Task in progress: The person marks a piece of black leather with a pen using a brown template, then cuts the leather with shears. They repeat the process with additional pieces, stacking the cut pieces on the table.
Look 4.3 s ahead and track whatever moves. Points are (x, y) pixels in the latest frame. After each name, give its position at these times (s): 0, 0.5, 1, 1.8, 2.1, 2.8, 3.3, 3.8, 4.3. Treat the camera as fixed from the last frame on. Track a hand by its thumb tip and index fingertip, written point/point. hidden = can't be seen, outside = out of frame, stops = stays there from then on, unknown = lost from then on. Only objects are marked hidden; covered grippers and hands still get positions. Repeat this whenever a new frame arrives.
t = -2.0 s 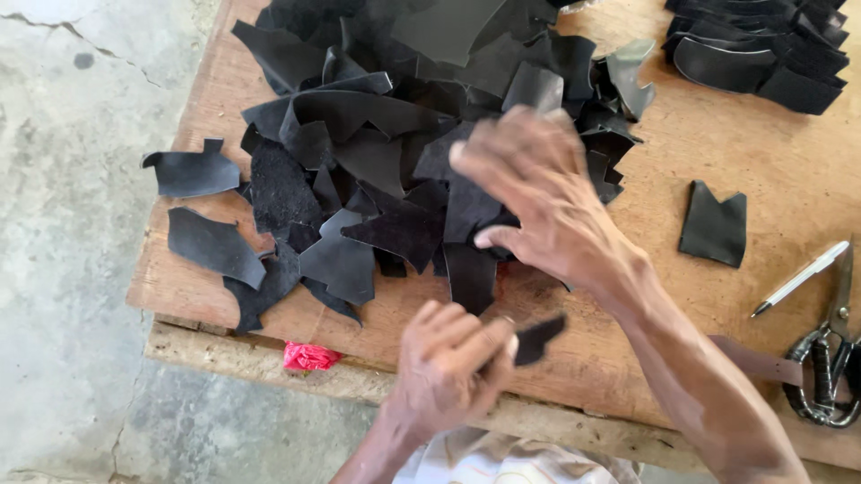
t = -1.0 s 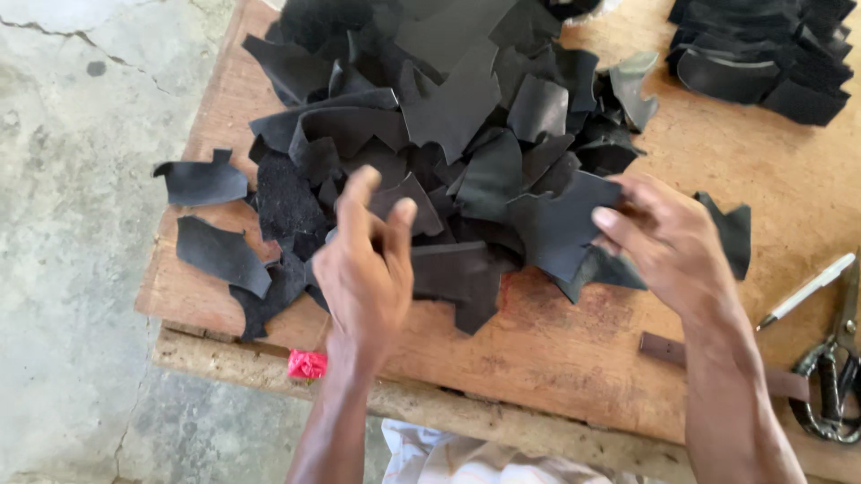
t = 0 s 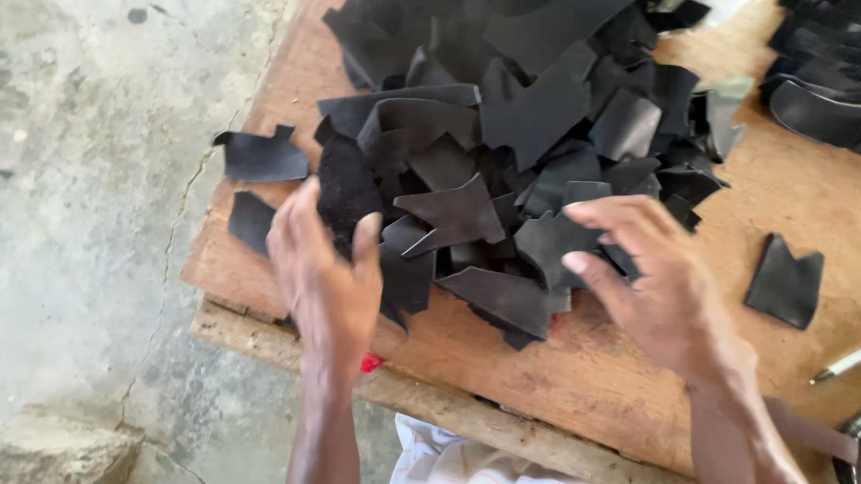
rounded black leather scrap: (347, 181) (344, 188) (525, 258) (516, 238) (521, 236) (534, 262) (548, 272) stops
oblong gray-black leather scrap: (250, 222) (250, 222) (250, 222) (282, 247) (304, 223) (327, 192) hidden hidden hidden
jagged black leather scrap: (317, 290) (317, 290) (317, 290) (367, 287) (383, 282) (410, 221) (469, 185) (465, 147) (458, 147)
left hand: (373, 217)/(314, 177) (310, 195)/(287, 162) (475, 295)/(466, 263) (390, 317)/(373, 227) (407, 304)/(396, 256) (384, 238)/(363, 229) (529, 233)/(518, 206) (528, 186)/(526, 182) (523, 184)/(518, 184)
right hand: (565, 264)/(568, 212) (545, 271)/(545, 225) (529, 258)/(535, 223) (565, 250)/(534, 218) (582, 238)/(540, 216) (559, 270)/(567, 219) outside outside unknown

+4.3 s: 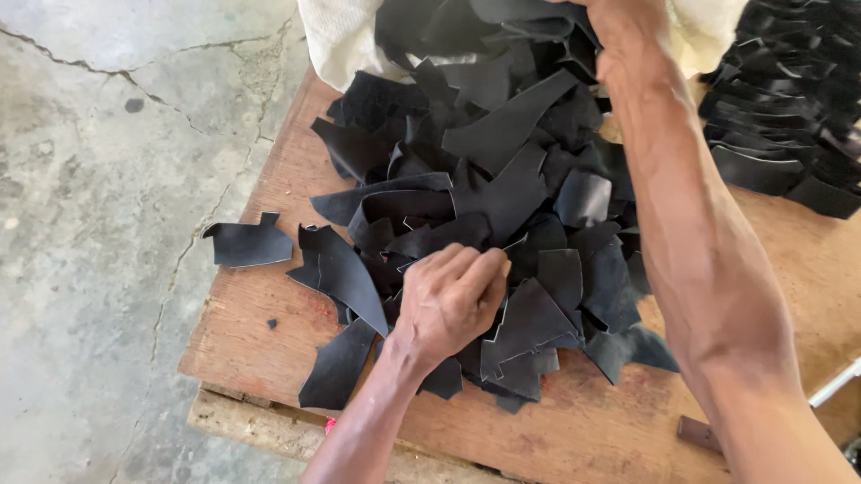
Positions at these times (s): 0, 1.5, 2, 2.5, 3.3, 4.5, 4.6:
brown template strip: (697, 433) (697, 433) (697, 433) (697, 433) (697, 433) (730, 454) (647, 437)
flared black leather scrap: hidden (515, 121) (604, 123) (674, 360) (660, 441) (662, 437) (644, 427)
left hand: (499, 260)/(494, 262) (336, 212)/(326, 183) (378, 222)/(338, 169) (523, 377)/(526, 383) (545, 424)/(552, 409) (631, 441)/(647, 405) (631, 441)/(647, 407)

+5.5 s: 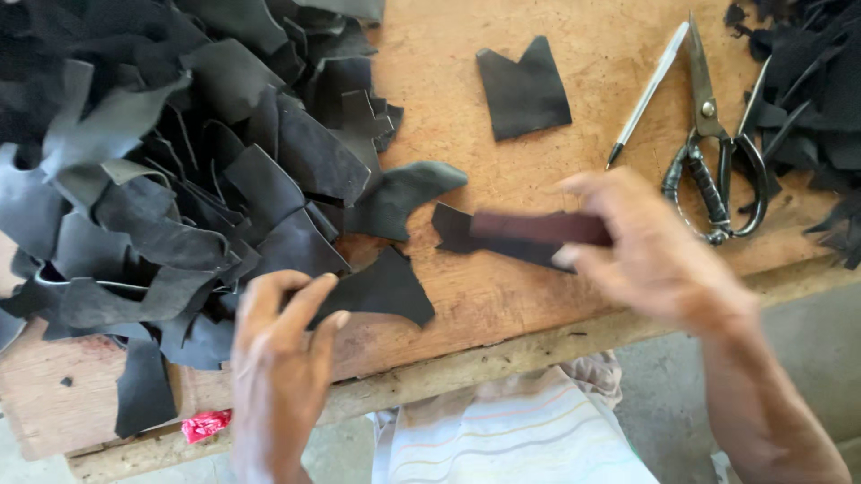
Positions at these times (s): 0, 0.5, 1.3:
brown template strip: (538, 227) (541, 246) (528, 244)
flared black leather scrap: (377, 289) (422, 301) (422, 301)
left hand: (344, 312)/(327, 276) (430, 269)/(427, 225) (443, 261)/(437, 197)
right hand: (570, 254)/(565, 203) (580, 287)/(586, 214) (582, 270)/(575, 228)

